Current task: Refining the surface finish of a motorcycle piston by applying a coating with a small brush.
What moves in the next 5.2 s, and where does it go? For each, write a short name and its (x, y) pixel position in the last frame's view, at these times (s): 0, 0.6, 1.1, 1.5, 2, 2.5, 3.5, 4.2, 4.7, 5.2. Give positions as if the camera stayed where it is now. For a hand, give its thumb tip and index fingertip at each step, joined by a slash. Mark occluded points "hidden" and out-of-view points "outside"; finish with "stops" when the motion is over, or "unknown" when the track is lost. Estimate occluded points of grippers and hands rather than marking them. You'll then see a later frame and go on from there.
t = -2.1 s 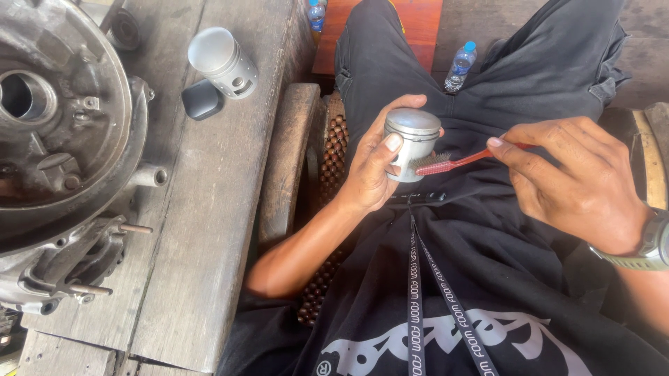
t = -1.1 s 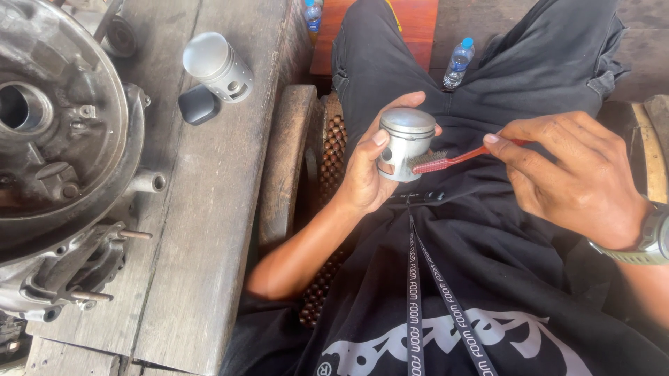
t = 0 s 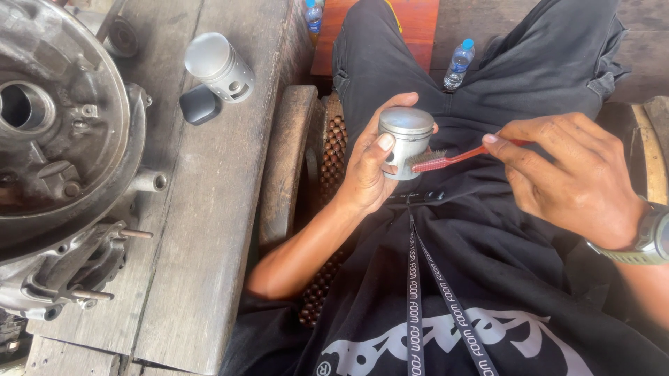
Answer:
silver piston with protruding pin: (405, 143) (408, 146) (405, 146) (406, 147) (389, 144) (402, 152) stops
left hand: (390, 139)/(415, 98) (396, 141)/(420, 97) (380, 129)/(420, 94) (384, 123)/(425, 101) (356, 123)/(415, 114) (368, 127)/(435, 117) (376, 143)/(431, 122) (369, 138)/(420, 121) (370, 143)/(427, 126) (377, 143)/(426, 124)

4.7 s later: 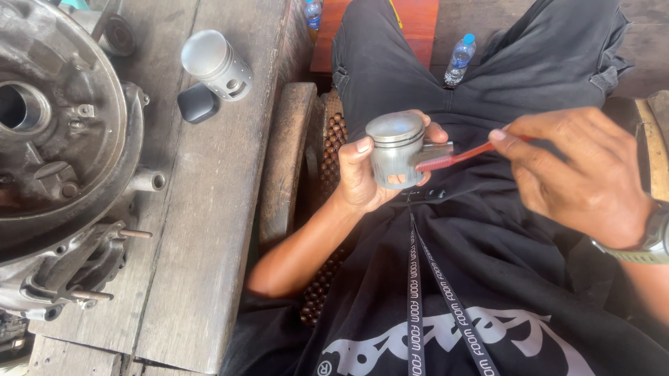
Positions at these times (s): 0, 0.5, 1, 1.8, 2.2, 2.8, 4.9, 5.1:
silver piston with protruding pin: (396, 150) (397, 150) (395, 152) (395, 153) (398, 154) (400, 154) (480, 147) (464, 144)
small red brush: (474, 153) (470, 153) (466, 152) (463, 159) (459, 164) (465, 158) hidden (532, 167)
left hand: (370, 141)/(428, 124) (376, 142)/(426, 121) (370, 142)/(424, 122) (374, 146)/(425, 125) (378, 145)/(427, 127) (381, 143)/(430, 125) (476, 129)/(519, 133) (459, 127)/(501, 129)
right hand: (523, 139)/(499, 139) (522, 139)/(495, 140) (512, 138)/(489, 142) (512, 144)/(482, 145) (507, 146)/(480, 153) (513, 143)/(485, 142) unknown

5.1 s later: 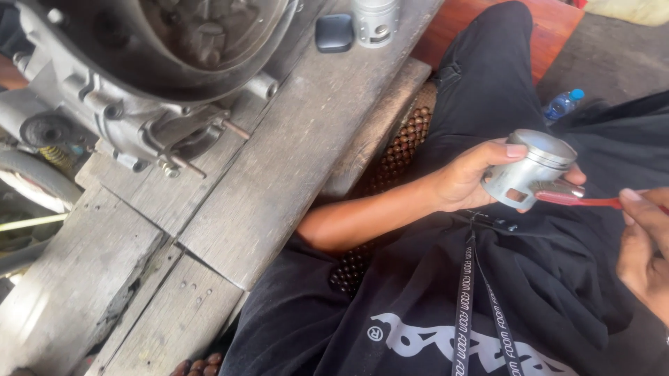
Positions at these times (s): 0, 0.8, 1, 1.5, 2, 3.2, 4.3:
silver piston with protruding pin: (529, 169) (463, 163) (461, 165) (461, 164) (468, 169) (464, 167) (462, 168)
small red brush: (597, 203) (527, 176) (525, 177) (520, 181) (529, 181) (518, 186) (517, 187)
left hand: (528, 151)/(574, 159) (449, 149)/(500, 140) (446, 152)/(497, 142) (445, 154)/(497, 142) (452, 155)/(504, 146) (448, 151)/(500, 146) (446, 152)/(498, 148)
right hand: (640, 210)/(626, 194) (574, 167)/(551, 166) (574, 165)/(549, 164) (572, 170)/(543, 168) (580, 171)/(556, 170) (569, 175)/(546, 173) (568, 177)/(544, 173)

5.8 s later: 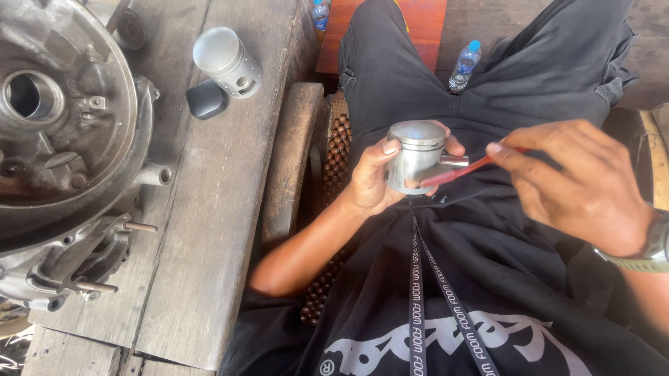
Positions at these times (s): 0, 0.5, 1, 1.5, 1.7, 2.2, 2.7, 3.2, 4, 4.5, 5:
small red brush: (475, 165) (486, 150) (471, 166) (479, 159) (474, 162) (473, 165) (488, 147) (475, 161) (472, 166) (489, 146) (472, 165)
right hand: (523, 150)/(497, 151) (528, 142)/(506, 145) (519, 154)/(494, 153) (525, 147)/(500, 148) (517, 152)/(495, 151) (520, 151)/(495, 151) (529, 140)/(505, 142) (524, 149)/(498, 149) (520, 151)/(494, 151) (530, 137)/(505, 141) (520, 149)/(495, 151)

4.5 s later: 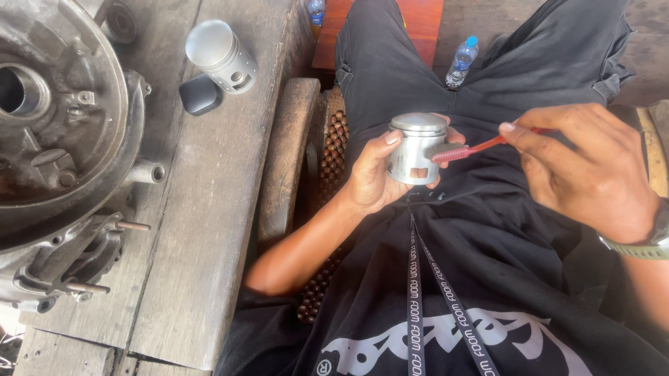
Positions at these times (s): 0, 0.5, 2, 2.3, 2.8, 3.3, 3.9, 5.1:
small red brush: (488, 144) (470, 163) (491, 142) (489, 145) (486, 147) (473, 162) (486, 144) (474, 157)
left hand: (399, 134)/(447, 123) (399, 136)/(449, 123) (409, 128)/(450, 118) stops
right hand: (529, 136)/(504, 140) (519, 148)/(494, 150) (536, 133)/(510, 133) (537, 133)/(511, 133) (532, 138)/(506, 138) (524, 148)/(496, 148) (531, 135)/(505, 138) (526, 144)/(498, 144)

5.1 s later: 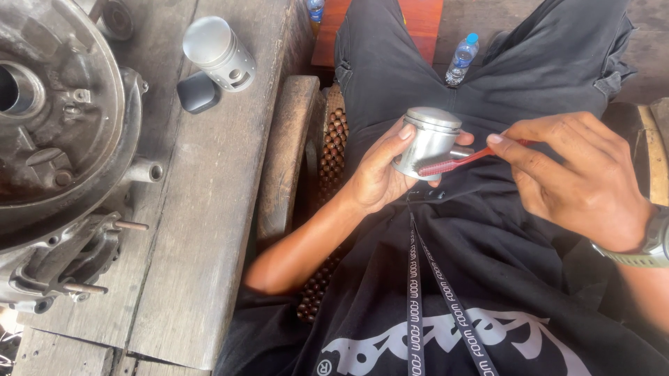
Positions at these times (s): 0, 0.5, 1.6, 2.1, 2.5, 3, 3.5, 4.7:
small red brush: (475, 156) (488, 141) (485, 144) (493, 135) (491, 137) (474, 155) (477, 151) (484, 143)
right hand: (527, 142)/(499, 142) (535, 132)/(506, 133) (528, 136)/(504, 132) (535, 132)/(508, 128) (534, 133)/(507, 129) (526, 141)/(495, 140) (527, 139)/(499, 139) (531, 135)/(502, 134)

